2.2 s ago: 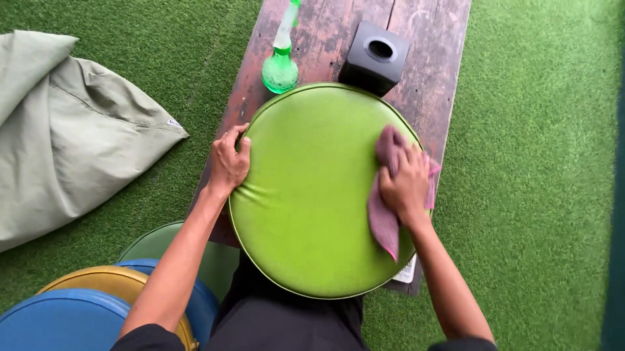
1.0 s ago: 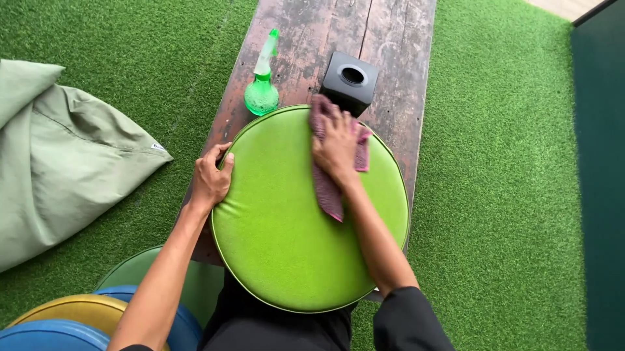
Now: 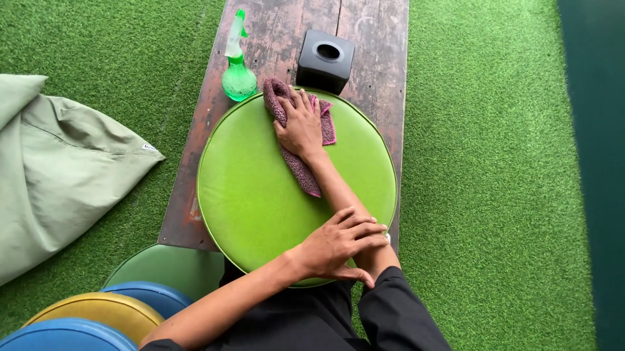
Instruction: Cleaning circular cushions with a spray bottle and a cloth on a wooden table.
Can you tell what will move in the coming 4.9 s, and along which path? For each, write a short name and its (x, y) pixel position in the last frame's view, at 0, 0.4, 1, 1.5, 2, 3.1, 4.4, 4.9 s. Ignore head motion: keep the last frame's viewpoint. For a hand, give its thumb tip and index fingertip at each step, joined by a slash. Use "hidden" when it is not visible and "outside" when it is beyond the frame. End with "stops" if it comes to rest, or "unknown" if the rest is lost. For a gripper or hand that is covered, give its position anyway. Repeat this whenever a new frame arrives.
round lime-green cushion: (297, 187) (297, 187) (300, 187) (296, 177) (295, 173) (299, 182) (304, 183) (301, 178)
purple cleaning cloth: (297, 130) (295, 129) (302, 130) (331, 228) (329, 129) (256, 159) (306, 133) (361, 206)
left hand: (376, 286)/(389, 240) (363, 255)/(385, 236) (210, 144)/(213, 147) (207, 144)/(211, 143) (206, 145)/(209, 141) (207, 147)/(208, 144) (205, 144)/(204, 141) (212, 145)/(211, 142)
right hand: (276, 122)/(277, 99) (275, 122)/(276, 99) (281, 118)/(287, 97) (322, 243)/(313, 217) (308, 120)/(317, 99) (236, 177)/(230, 151) (283, 130)/(286, 104) (351, 211)/(343, 194)

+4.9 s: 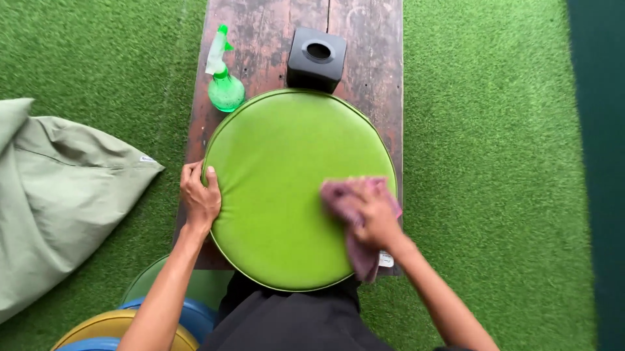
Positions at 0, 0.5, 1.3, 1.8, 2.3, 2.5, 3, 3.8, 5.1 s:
round lime-green cushion: (300, 190) (297, 190) (295, 179) (293, 176) (295, 177) (293, 177) (292, 176) (298, 190) (299, 188)
purple cleaning cloth: (361, 214) (267, 157) (311, 134) (319, 241) (287, 139) (243, 163) (351, 199) (332, 144) (251, 189)
left hand: (207, 169)/(206, 162) (198, 169)/(203, 162) (201, 167)/(208, 174) (203, 165)/(207, 161) (205, 165)/(208, 164) (188, 171)/(203, 172) (208, 165)/(207, 158) stops
right hand: (352, 220)/(343, 204) (246, 169)/(238, 146) (286, 131)/(288, 108) (321, 267)/(299, 248) (260, 132)/(263, 113) (230, 180)/(216, 159) (342, 201)/(337, 182) (310, 136)/(315, 113) (242, 216)/(227, 196)

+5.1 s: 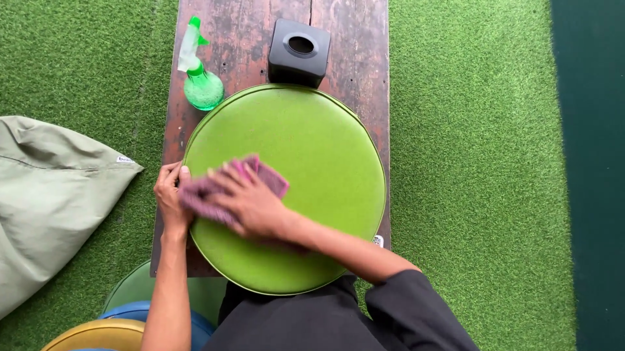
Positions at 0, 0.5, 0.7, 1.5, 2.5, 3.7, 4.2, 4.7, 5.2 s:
round lime-green cushion: (285, 189) (285, 191) (283, 190) (285, 188) (283, 185) (348, 172) (414, 192) (348, 149) (320, 171)
purple cleaning cloth: (234, 193) (329, 147) (273, 136) (327, 155) (289, 136) (581, 177) (417, 223) (497, 103) (484, 112)
left hand: (183, 169)/(185, 160) (186, 172)/(187, 161) (183, 172)/(185, 162) (181, 173)/(188, 163) (178, 169)/(188, 179) (208, 257)/(160, 203) (326, 230)/(300, 184) (281, 222)/(238, 195) (265, 252)/(219, 233)
right hand: (225, 222)/(208, 201) (309, 140)/(309, 119) (248, 138)/(242, 116) (307, 146)/(308, 124) (266, 135)/(266, 110) (540, 169)/(579, 126) (377, 232)/(372, 214) (558, 85)/(508, 49) (530, 90)/(488, 66)

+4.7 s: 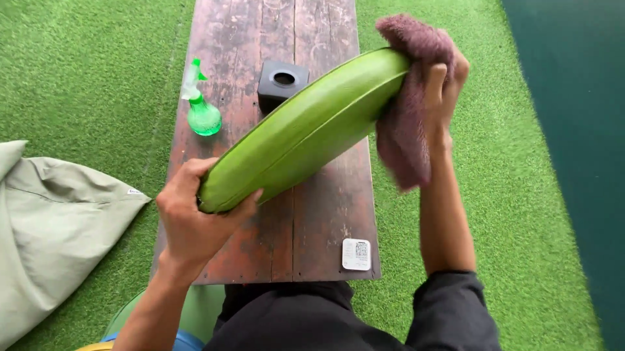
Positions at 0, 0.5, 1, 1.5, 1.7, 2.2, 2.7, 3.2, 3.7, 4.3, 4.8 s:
round lime-green cushion: (305, 130) (289, 154) (319, 162) (315, 177) (324, 170) (342, 168) (316, 163) (328, 179) (332, 169) (322, 170) (335, 172)
purple cleaning cloth: (412, 90) (399, 94) (416, 110) (427, 110) (427, 96) (377, 153) (423, 91) (415, 124) (411, 125) (434, 108) (360, 155)
left hand: (256, 191)/(221, 165) (245, 221)/(207, 203) (279, 237)/(270, 170) (258, 264)/(244, 212) (272, 254)/(265, 198) (288, 246)/(291, 190) (262, 242)/(257, 188) (280, 247)/(281, 194) (289, 236)/(285, 182) (262, 252)/(254, 198) (276, 245)/(276, 202)
right hand: (438, 66)/(416, 54) (419, 71)/(398, 64) (409, 103)/(395, 86) (433, 68)/(430, 63) (446, 86)/(426, 88) (380, 144)/(376, 133) (438, 78)/(423, 48) (445, 115)/(425, 89) (417, 126)/(391, 111) (443, 69)/(422, 59) (354, 141)/(345, 130)

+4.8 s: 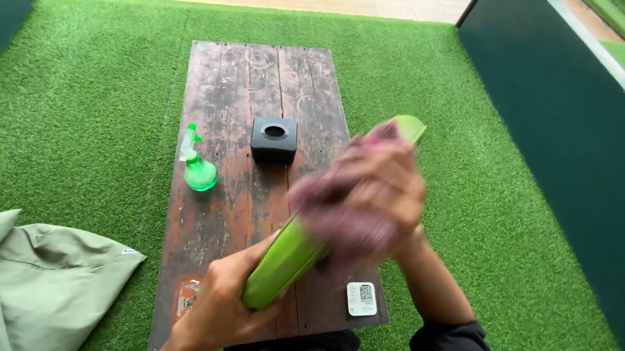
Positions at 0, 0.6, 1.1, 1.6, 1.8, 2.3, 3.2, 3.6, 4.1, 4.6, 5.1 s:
round lime-green cushion: (330, 214) (314, 219) (344, 209) (316, 224) (301, 224) (296, 212) (337, 199) (304, 220) (307, 200) (288, 198) (327, 204)
purple cleaning cloth: (352, 200) (453, 163) (385, 186) (412, 145) (346, 182) (383, 137) (320, 224) (410, 156) (314, 214) (317, 196) (373, 177)
left hand: (279, 294)/(275, 250) (204, 309)/(194, 249) (310, 277)/(301, 217) (263, 314)/(245, 265) (271, 294)/(249, 241) (255, 304)/(232, 259) (286, 261)/(274, 230) (252, 287)/(232, 234) (260, 240)/(271, 202) (237, 250)/(213, 219) (297, 249)/(279, 210)
right hand: (344, 188)/(334, 178) (481, 132)/(447, 115) (394, 196)/(381, 175) (419, 129)/(402, 117) (338, 200)/(323, 184) (403, 112)/(391, 103) (306, 257)/(307, 226) (426, 135)/(419, 131) (301, 234)/(294, 208) (314, 238)/(305, 200) (383, 198)/(368, 177)

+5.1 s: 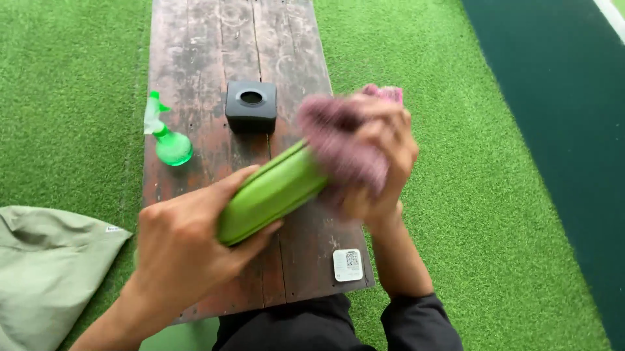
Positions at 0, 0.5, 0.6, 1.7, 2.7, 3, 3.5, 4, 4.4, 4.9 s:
round lime-green cushion: (301, 175) (271, 177) (273, 176) (268, 202) (299, 168) (281, 184) (321, 152) (303, 161) (328, 129) (286, 158)
purple cleaning cloth: (347, 144) (377, 130) (381, 127) (411, 142) (348, 152) (402, 137) (379, 121) (407, 116) (309, 138) (395, 100)
left hand: (270, 224)/(248, 184) (236, 233)/(214, 180) (236, 233)/(214, 181) (179, 273)/(163, 230) (260, 217)/(248, 171) (217, 243)/(188, 204) (279, 208)/(258, 157) (260, 216)/(244, 176) (271, 188)/(254, 153) (225, 221)/(212, 176)
right hand: (356, 168)/(343, 144) (397, 122)/(393, 99) (401, 115)/(391, 97) (428, 125)/(404, 99) (339, 140)/(346, 139) (431, 133)/(391, 98) (372, 130)/(383, 115) (433, 95)/(417, 94) (325, 136)/(310, 124) (424, 83)/(392, 57)

